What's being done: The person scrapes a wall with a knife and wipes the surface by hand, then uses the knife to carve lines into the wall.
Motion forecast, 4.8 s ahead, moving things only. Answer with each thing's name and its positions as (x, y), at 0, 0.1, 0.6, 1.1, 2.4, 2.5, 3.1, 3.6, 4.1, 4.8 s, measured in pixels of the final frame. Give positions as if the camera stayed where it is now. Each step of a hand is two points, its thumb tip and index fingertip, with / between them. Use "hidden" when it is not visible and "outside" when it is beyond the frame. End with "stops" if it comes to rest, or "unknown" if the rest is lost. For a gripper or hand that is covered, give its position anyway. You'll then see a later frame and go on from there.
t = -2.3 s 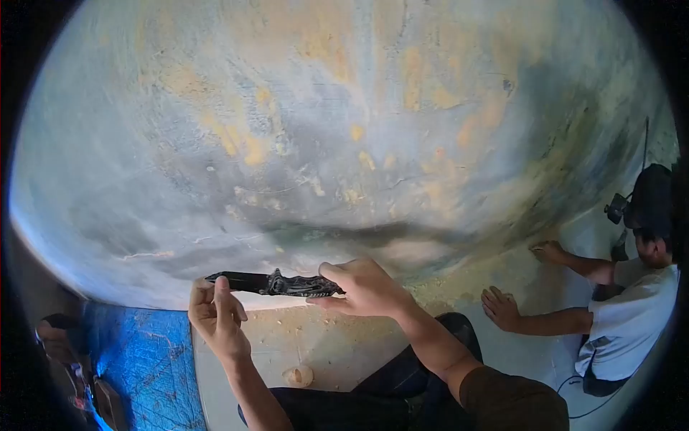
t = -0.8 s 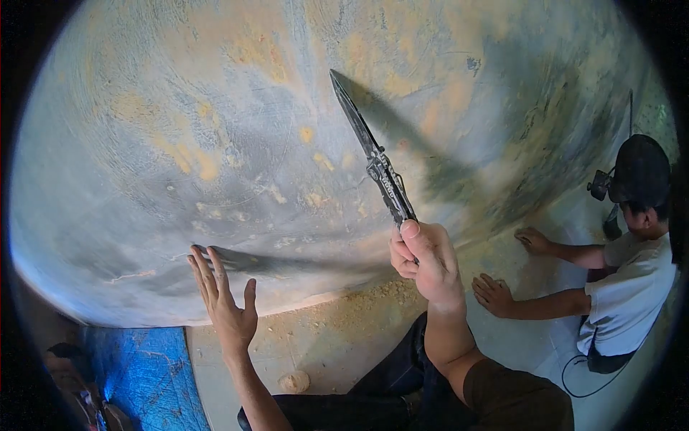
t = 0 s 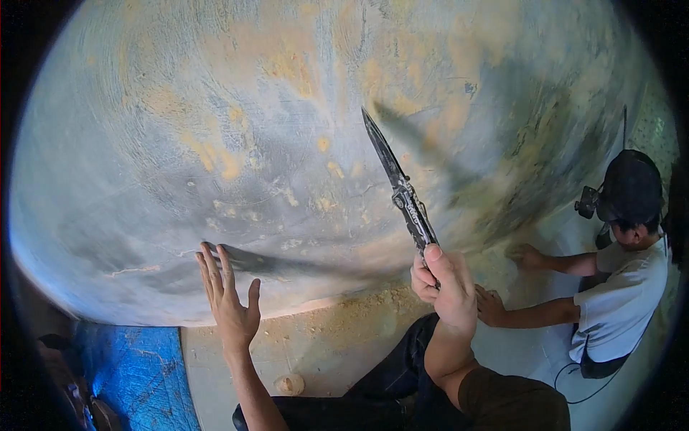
black folding knife: (404, 194) (400, 193) (387, 192) (391, 181) (376, 182) (373, 182) (373, 188) (373, 193) (368, 199) (354, 202)
right hand: (428, 243)/(433, 284) (427, 243)/(432, 284) (416, 240)/(421, 278) (415, 230)/(417, 267) (408, 217)/(409, 251) (406, 217)/(407, 252) (402, 219)/(390, 251) (399, 222)/(401, 218) (378, 231)/(391, 237) (357, 233)/(368, 236)

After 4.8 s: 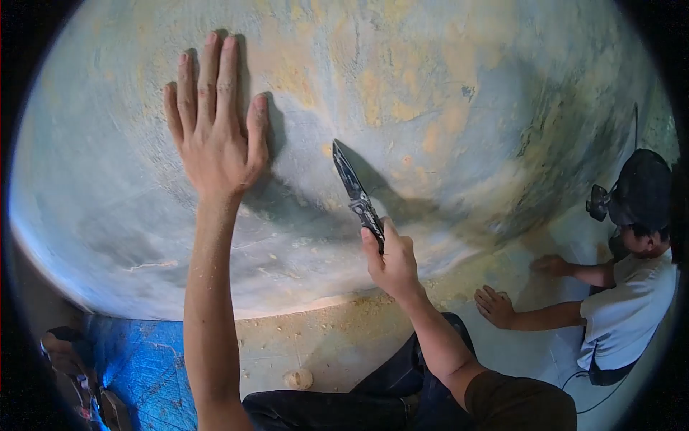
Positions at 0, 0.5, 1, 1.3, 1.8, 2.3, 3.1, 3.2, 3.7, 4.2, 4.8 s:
black folding knife: (360, 204) (359, 204) (356, 193) (370, 204) (355, 193) (358, 193) (358, 196) (348, 185) (359, 187) (352, 189) (374, 224)
right hand: (362, 232)/(373, 235) (361, 232)/(368, 233) (360, 227)/(374, 232) (373, 234)/(383, 237) (364, 222)/(381, 230) (368, 224)/(382, 232) (366, 225)/(381, 231) (358, 216)/(373, 220) (365, 219)/(379, 221) (360, 220)/(371, 221) (374, 247)/(383, 250)

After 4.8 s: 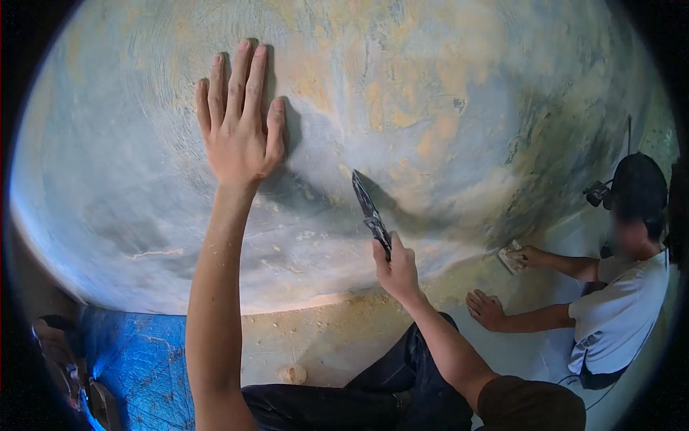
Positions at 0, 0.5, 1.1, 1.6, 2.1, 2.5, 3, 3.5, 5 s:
black folding knife: (372, 220) (375, 224) (364, 209) (370, 211) (384, 195) (377, 214) (374, 219) (367, 218) (367, 225)
left hand: (274, 97)/(264, 49) (275, 96)/(265, 49) (279, 97)/(269, 50) (280, 96)/(266, 50) (284, 97)/(272, 51) (294, 105)/(280, 56) (282, 156)/(256, 113) (280, 154)/(253, 113) (275, 156)/(252, 114)
right hand: (371, 240)/(380, 244) (377, 244)/(385, 250) (369, 237)/(378, 242) (372, 235)/(381, 246) (389, 212)/(385, 225) (384, 225)/(383, 240) (381, 227)/(379, 240) (369, 230)/(372, 239) (370, 235)/(368, 246)

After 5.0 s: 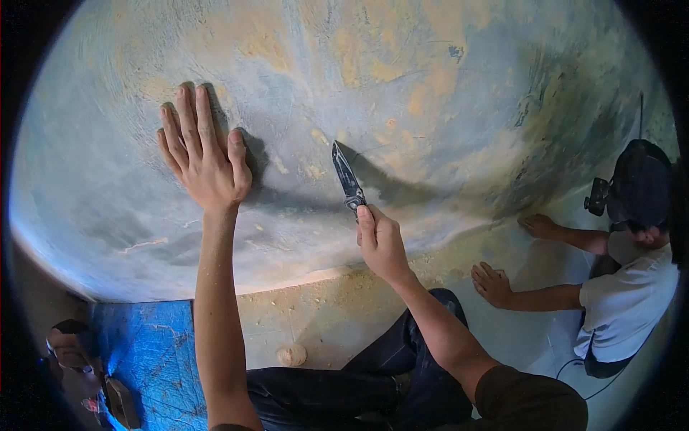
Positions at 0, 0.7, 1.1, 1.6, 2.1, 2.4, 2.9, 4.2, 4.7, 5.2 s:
black folding knife: (354, 198) (344, 190) (347, 192) (342, 187) (337, 179) (346, 195) (345, 190) (340, 182) (347, 188) (341, 184)
right hand: (357, 209)/(356, 222) (350, 200)/(350, 220) (350, 203)/(350, 220) (343, 199)/(343, 211) (342, 190)/(342, 214) (351, 204)/(351, 225) (348, 199)/(351, 223) (343, 192)/(344, 215) (349, 198)/(352, 219) (343, 194)/(344, 212)

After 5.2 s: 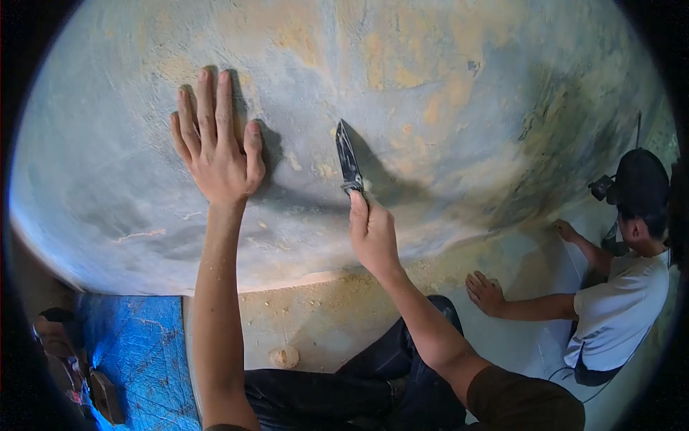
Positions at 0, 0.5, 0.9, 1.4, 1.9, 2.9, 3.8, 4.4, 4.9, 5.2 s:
black folding knife: (352, 184) (355, 188) (356, 189) (353, 174) (359, 182) (368, 195) (359, 168) (369, 280) (359, 283) (368, 282)
right hand: (354, 194)/(353, 213) (357, 197)/(354, 217) (354, 196)/(353, 212) (354, 187)/(356, 201) (360, 194)/(363, 208) (367, 203)/(371, 213) (359, 182)/(372, 197) (374, 283)/(376, 302) (366, 288)/(369, 306) (374, 286)/(376, 305)

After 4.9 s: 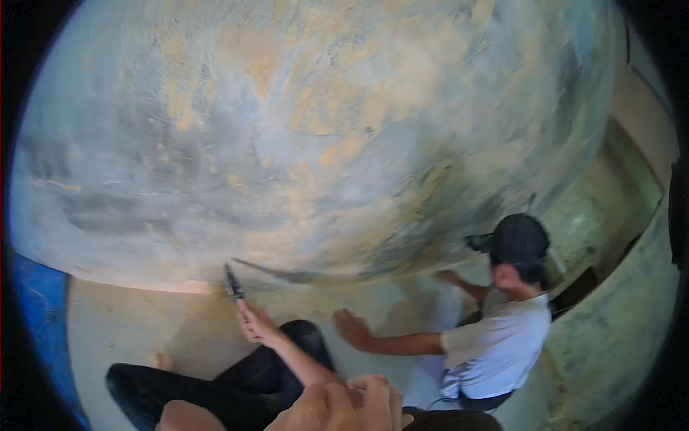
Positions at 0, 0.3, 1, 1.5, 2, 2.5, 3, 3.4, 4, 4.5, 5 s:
black folding knife: (236, 294) (244, 295) (244, 298) (242, 298) (288, 243) (303, 210) (298, 211) stops
left hand: (361, 417)/(351, 406) outside outside/(312, 427) (297, 384)/(287, 372) (194, 232)/(183, 193) (181, 235)/(161, 200) unknown
right hand: (242, 300)/(243, 318) (249, 299)/(249, 319) (250, 304)/(255, 318) (246, 302)/(248, 316) (289, 250)/(278, 267) (302, 214)/(294, 228) (294, 215)/(290, 222) (291, 209)/(288, 216) (289, 210)/(285, 215) (291, 211)/(288, 218) (293, 214)/(291, 220)

